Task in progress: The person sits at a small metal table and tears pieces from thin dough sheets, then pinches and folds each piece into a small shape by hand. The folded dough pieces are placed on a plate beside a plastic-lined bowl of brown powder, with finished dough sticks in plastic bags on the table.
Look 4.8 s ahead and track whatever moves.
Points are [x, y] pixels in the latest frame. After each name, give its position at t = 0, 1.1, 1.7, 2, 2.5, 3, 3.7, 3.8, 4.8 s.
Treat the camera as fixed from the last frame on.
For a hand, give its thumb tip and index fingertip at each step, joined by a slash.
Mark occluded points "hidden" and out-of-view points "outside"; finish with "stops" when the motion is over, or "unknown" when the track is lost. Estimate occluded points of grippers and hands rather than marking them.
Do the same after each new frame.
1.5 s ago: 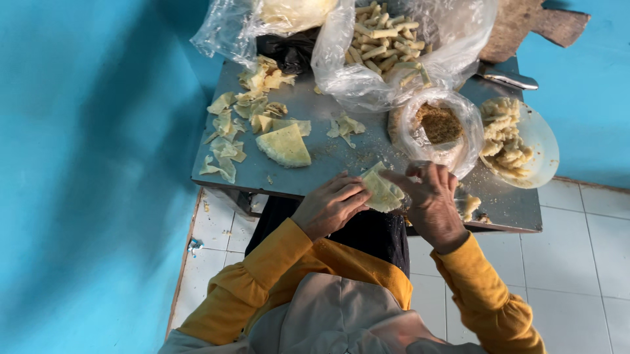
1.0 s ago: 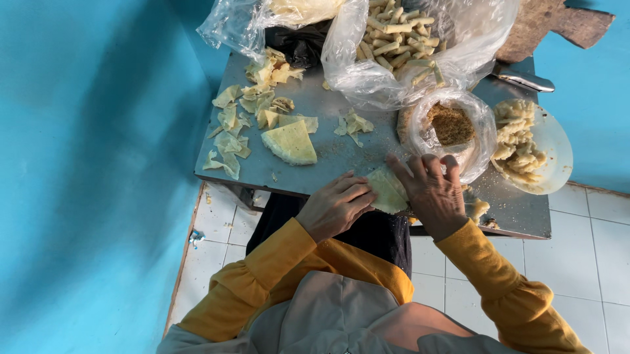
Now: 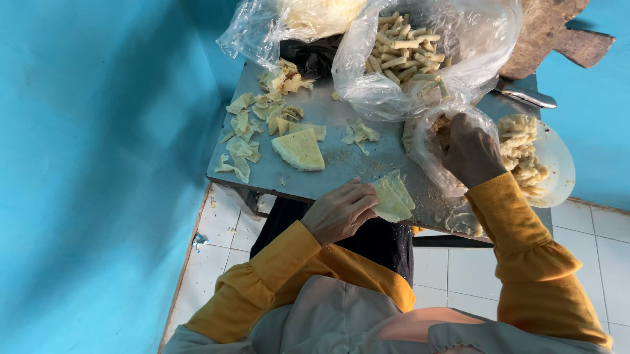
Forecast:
triangular dough wrapper: [393, 198] [388, 193] [387, 188] [388, 186] [388, 199] [391, 194] [386, 194] [392, 194] [393, 193]
left hand: [374, 215]/[373, 203] [366, 209]/[369, 205] [373, 207]/[378, 201] [376, 209]/[379, 199] [386, 185]/[380, 180] [377, 190]/[380, 184] [380, 210]/[379, 192] [378, 209]/[376, 195] [374, 191]/[367, 185]
right hand: [442, 139]/[459, 128] [401, 217]/[398, 195] [393, 218]/[399, 183] [397, 201]/[400, 161] [396, 195]/[398, 149] [396, 192]/[404, 152] [385, 180]/[394, 142] [390, 163]/[399, 125] [428, 162]/[443, 143]

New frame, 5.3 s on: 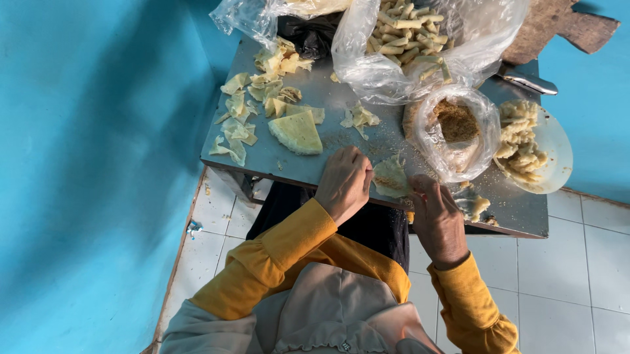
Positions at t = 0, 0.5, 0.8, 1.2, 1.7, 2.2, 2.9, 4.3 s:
left hand: [371, 173]/[366, 171] [373, 190]/[381, 180] [378, 187]/[384, 178] [377, 175]/[383, 166] [381, 167]/[382, 166] [371, 168]/[373, 166] [380, 192]/[380, 173] [278, 128]/[281, 101]
right hand: [415, 192]/[417, 180] [407, 189]/[406, 163] [389, 198]/[400, 163] [395, 176]/[405, 144] [396, 178]/[401, 134] [397, 168]/[402, 140] [405, 182]/[406, 153] [300, 148]/[303, 104]

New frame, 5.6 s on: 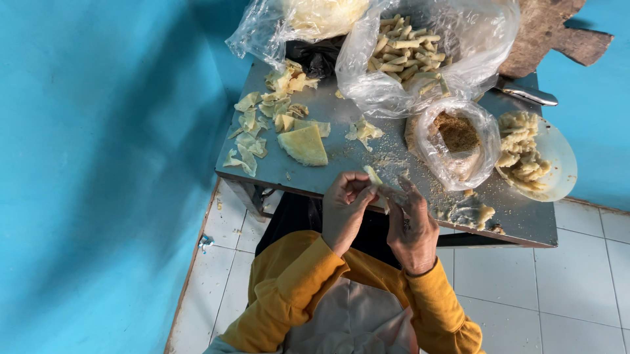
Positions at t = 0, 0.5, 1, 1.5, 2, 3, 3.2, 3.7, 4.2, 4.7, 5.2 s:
triangular dough wrapper: hidden [390, 204] [380, 184] [385, 190] stops
layered triangular dough wrappers: [373, 178] [378, 206] [318, 155] [302, 154] stops
torn thin dough sheet: hidden hidden hidden hidden hidden hidden hidden hidden [357, 128] [381, 156] [388, 169]
clump of torn dough scraps: [364, 132] [364, 132] [364, 132] [364, 132] [364, 132] [364, 132] [358, 129] [320, 100] [316, 103] stops
left hand: [373, 187]/[368, 179] [366, 195]/[361, 185] [318, 160]/[321, 145] [371, 212]/[371, 201] [365, 211]/[368, 196] [365, 208]/[367, 196] [366, 207]/[366, 195] [367, 209]/[368, 197] [371, 208]/[370, 195] [370, 161]/[371, 151] [376, 160]/[386, 159]
right hand: [393, 200]/[404, 181] [407, 199]/[415, 178] [391, 193]/[388, 175] [488, 250]/[471, 215] [476, 244]/[451, 222] [413, 161]/[392, 155] [368, 126]/[364, 121] [338, 114]/[324, 100] [374, 112]/[372, 92] [395, 143]/[390, 117] [396, 153]/[390, 128]

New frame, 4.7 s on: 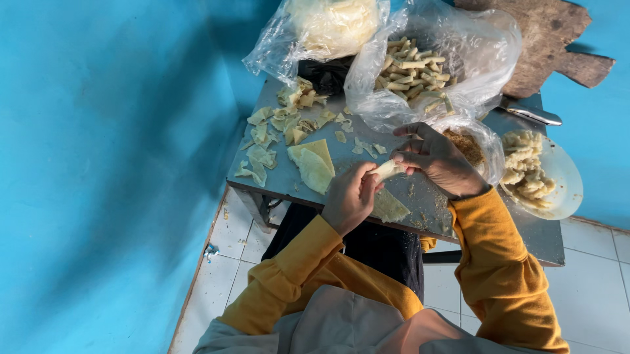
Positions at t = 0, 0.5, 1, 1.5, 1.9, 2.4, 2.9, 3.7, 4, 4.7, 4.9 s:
triangular dough wrapper: [391, 206] [391, 206] [391, 206] [389, 206] [388, 205] [380, 204] [389, 206] [386, 198] [385, 195] [383, 202] [383, 196]
torn thin dough sheet: [387, 170] [394, 183] [345, 154] stops
left hand: [376, 175]/[377, 166] [382, 174]/[391, 174] [357, 178]/[353, 171] [376, 206]/[368, 200] [368, 209]/[366, 201] [365, 209]/[365, 200] [370, 213]/[377, 205] [373, 212]/[383, 199] [381, 215]/[386, 205] [375, 200]/[373, 197] [376, 209]/[372, 205]
right hand: [401, 158]/[396, 133] [402, 168]/[396, 143] [442, 194]/[445, 171] [475, 154]/[482, 137] [474, 152]/[480, 141] [385, 214]/[379, 204] [413, 204]/[409, 186] [397, 216]/[393, 187] [388, 197]/[383, 163] [390, 200]/[390, 166] [392, 206]/[392, 178]

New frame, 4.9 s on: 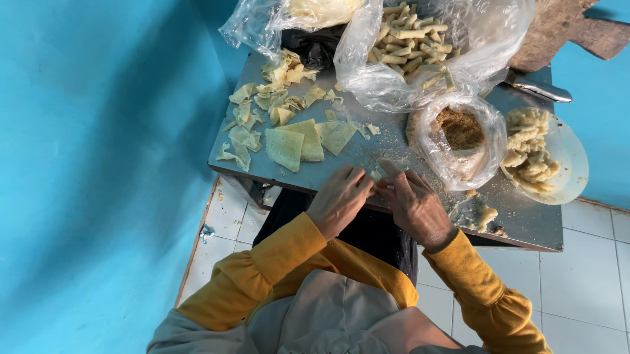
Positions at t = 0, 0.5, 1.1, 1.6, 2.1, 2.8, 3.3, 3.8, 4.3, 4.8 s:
layered triangular dough wrappers: [285, 148] [285, 148] [284, 140] [325, 173] [384, 198] [386, 190] [371, 190] [304, 144] stops
triangular dough wrapper: hidden hidden hidden hidden hidden hidden [412, 190] [389, 175] [391, 193] [391, 193]
left hand: [370, 193]/[366, 188] [367, 206]/[367, 195] [315, 159]/[302, 144] [313, 170]/[317, 168] [376, 183]/[378, 186] [377, 210]/[383, 180] [355, 184]/[359, 172] [319, 158]/[316, 133] [373, 212]/[370, 198] [372, 212]/[370, 198]
right hand: [385, 189]/[386, 161] [384, 196]/[384, 168] [380, 177]/[379, 140] [366, 171]/[400, 117] [408, 199]/[429, 157] [391, 209]/[420, 176] [435, 195]/[445, 173] [410, 175]/[424, 151] [505, 248]/[496, 224] [481, 258]/[471, 226]

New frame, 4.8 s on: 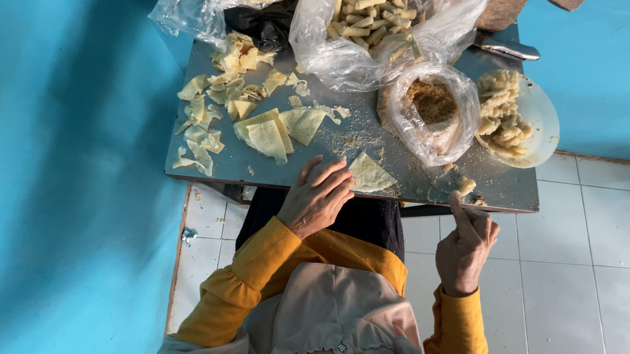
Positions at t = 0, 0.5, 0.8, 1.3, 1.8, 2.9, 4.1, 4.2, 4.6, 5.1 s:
triangular dough wrapper: [369, 175] [371, 173] [368, 176] [372, 174] [371, 174] [370, 172] [373, 161] [369, 161] [367, 169] [368, 163]
left hand: [352, 197]/[349, 182] [354, 195]/[355, 180] [354, 196]/[354, 182] [354, 193]/[353, 182] [351, 187]/[345, 180] [353, 179]/[346, 177] [358, 179]/[364, 168] [359, 184]/[363, 172] [359, 165]/[358, 164] [351, 173]/[357, 163]
right hand: [463, 226]/[451, 197] [388, 186]/[376, 154] [388, 175]/[370, 148] [420, 176]/[402, 182] [431, 109]/[437, 89] [391, 171]/[394, 165] [372, 165]/[374, 141] [377, 169]/[384, 149] [375, 170]/[374, 134] [377, 164]/[374, 136]

